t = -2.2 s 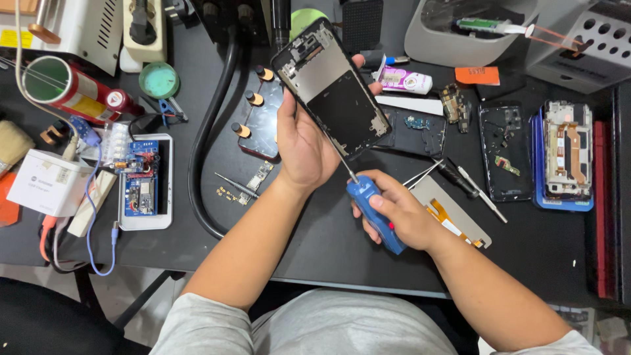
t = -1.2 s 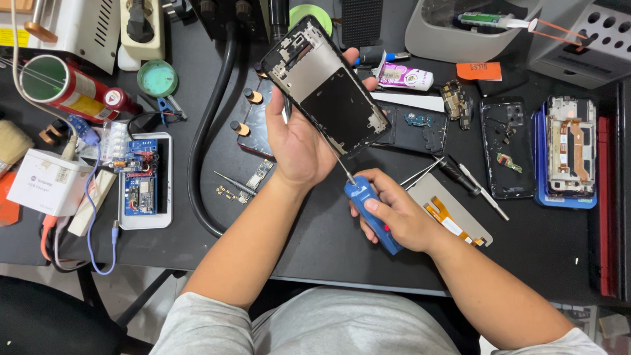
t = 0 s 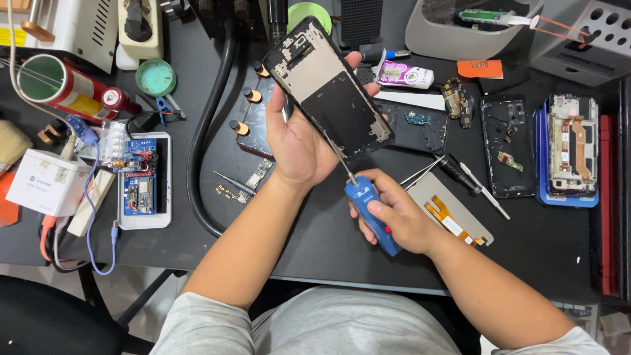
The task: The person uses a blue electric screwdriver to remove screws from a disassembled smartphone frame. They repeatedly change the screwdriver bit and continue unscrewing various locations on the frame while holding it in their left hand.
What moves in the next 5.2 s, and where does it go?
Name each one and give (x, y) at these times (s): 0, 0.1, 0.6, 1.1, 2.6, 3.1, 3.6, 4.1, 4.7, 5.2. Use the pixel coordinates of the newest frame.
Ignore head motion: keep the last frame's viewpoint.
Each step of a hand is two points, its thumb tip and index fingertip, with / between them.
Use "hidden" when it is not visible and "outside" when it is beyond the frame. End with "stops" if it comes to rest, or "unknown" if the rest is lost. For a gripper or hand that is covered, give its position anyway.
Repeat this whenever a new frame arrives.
black smartphone frame: (328, 88) (330, 89) (334, 92) (344, 99) (342, 98) (350, 100) (352, 103) (347, 102) (353, 105) (364, 110)
left hand: (273, 82)/(339, 48) (275, 84)/(341, 52) (281, 88)/(337, 56) (294, 91)/(354, 64) (293, 89)/(353, 62) (307, 95)/(362, 68) (296, 88)/(370, 65) (293, 90)/(360, 63) (307, 95)/(366, 68) (325, 105)/(376, 80)

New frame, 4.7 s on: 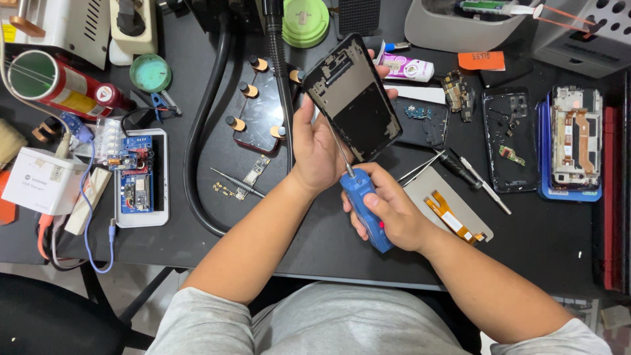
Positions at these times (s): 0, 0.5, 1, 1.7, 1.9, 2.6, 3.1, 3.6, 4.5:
black smartphone frame: (352, 100) (363, 105) (355, 110) (339, 106) (339, 106) (290, 80) (248, 69) (251, 71) (259, 75)
blue electric screwdriver: (367, 208) (368, 209) (377, 214) (369, 225) (369, 224) (364, 212) (367, 202) stops
left hand: (304, 90)/(365, 61) (323, 99)/(375, 74) (301, 86)/(376, 70) (287, 71)/(356, 55) (288, 72)/(357, 55) (221, 72)/(283, 25) (175, 69)/(248, 21) (178, 64)/(257, 28) (186, 62)/(263, 24)
right hand: (367, 196)/(345, 179) (373, 197)/(349, 177) (394, 212)/(358, 185) (377, 236)/(347, 204) (377, 235)/(346, 203) (355, 211)/(346, 189) (356, 207)/(352, 183) stops

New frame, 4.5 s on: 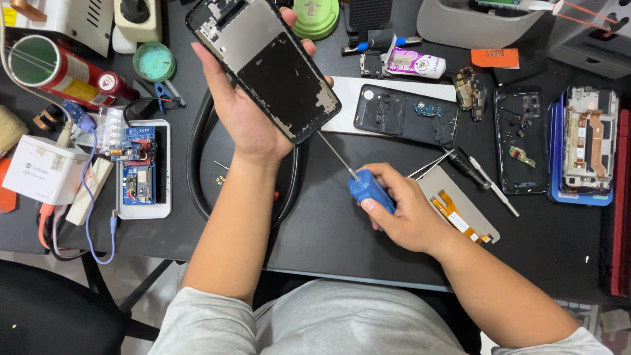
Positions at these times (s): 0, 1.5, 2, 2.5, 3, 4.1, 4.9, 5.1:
black smartphone frame: (265, 67) (262, 66) (265, 65) (270, 66) (325, 91) (346, 100) (357, 92) (396, 107)
blue electric screwdriver: (374, 197) (376, 195) (370, 202) (368, 205) (383, 200) (385, 196) (411, 189) (444, 167)
left hand: (192, 51)/(271, 14) (188, 51)/(269, 19) (191, 51)/(280, 20) (200, 47)/(287, 22) (287, 44)/(356, 53) (327, 58)/(379, 65) (348, 75)/(372, 51) (393, 135)/(392, 67)
right hand: (362, 204)/(358, 178) (368, 202)/(362, 173) (362, 209)/(354, 184) (359, 213)/(351, 189) (372, 216)/(367, 178) (372, 210)/(374, 167) (399, 200)/(406, 155) (457, 162)/(446, 122)

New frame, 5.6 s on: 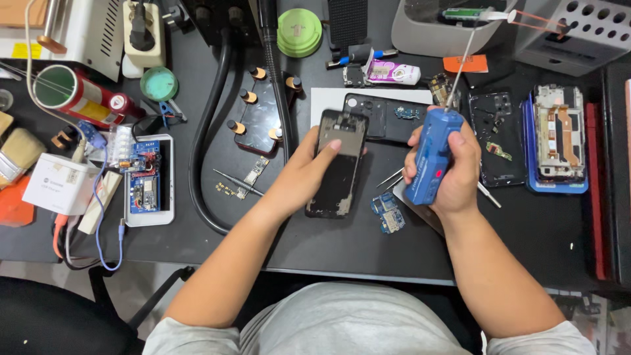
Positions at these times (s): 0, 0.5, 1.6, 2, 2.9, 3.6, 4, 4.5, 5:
black smartphone frame: (336, 165) (336, 186) (331, 195) stops
blue electric screwdriver: (433, 156) (418, 159) (379, 188) (380, 190) (367, 194) (369, 195) (363, 197) (371, 201) (366, 202)
left hand: (339, 139)/(350, 133) (344, 167)/(334, 138) (357, 125)/(362, 120) (359, 128)/(364, 124) (321, 110)/(331, 105) (325, 114)/(336, 111) (312, 112)/(323, 108) (332, 123)/(342, 121) (315, 115)/(326, 113)
right hand: (458, 132)/(433, 111) (434, 136)/(411, 117) (379, 172)/(365, 151) (381, 177)/(365, 154) (363, 187)/(351, 165) (366, 188)/(354, 164) (362, 192)/(346, 170) (374, 195)/(352, 173) (368, 195)/(345, 176)

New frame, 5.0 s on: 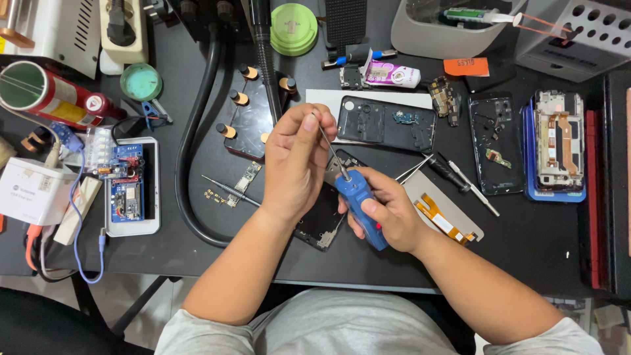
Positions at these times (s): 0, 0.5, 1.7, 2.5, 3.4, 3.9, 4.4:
black smartphone frame: (326, 205) (326, 205) (326, 205) (326, 205) (326, 205) (326, 205) (339, 192)
blue electric screwdriver: (362, 208) (359, 214) (367, 207) (370, 205) (364, 203) (376, 195) (397, 177)
left hand: (311, 120)/(322, 118) (256, 104)/(271, 105) (320, 119)/(327, 118) (303, 119)/(307, 127) (317, 127)/(317, 126) (290, 108)/(294, 140) (344, 217)/(314, 157)
right hand: (364, 202)/(340, 181) (359, 211)/(337, 188) (364, 204)/(346, 179) (372, 204)/(352, 177) (358, 204)/(347, 178) (379, 192)/(363, 161) (396, 170)/(391, 137)

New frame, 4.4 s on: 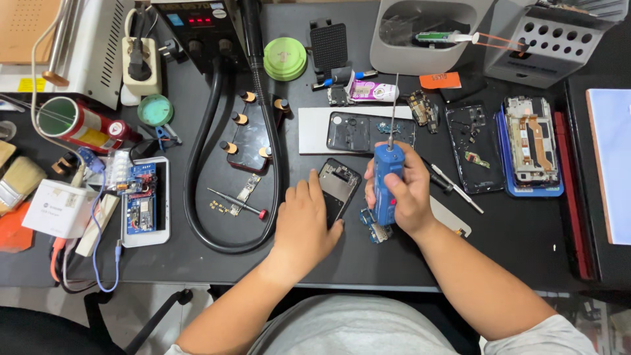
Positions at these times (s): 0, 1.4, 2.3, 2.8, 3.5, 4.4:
black smartphone frame: (332, 197) (325, 141) (308, 120) (312, 122) stops
blue electric screwdriver: (387, 183) (391, 185) (420, 163) (415, 168) (411, 171) (406, 176)
left hand: (342, 225)/(311, 169) (285, 138)/(340, 114) (286, 96)/(332, 105) (294, 100)/(332, 111) stops
right hand: (386, 176)/(380, 147) (376, 175)/(381, 149) (406, 178)/(407, 137) (404, 182)/(402, 148) (400, 185)/(395, 151) (397, 189)/(387, 157)

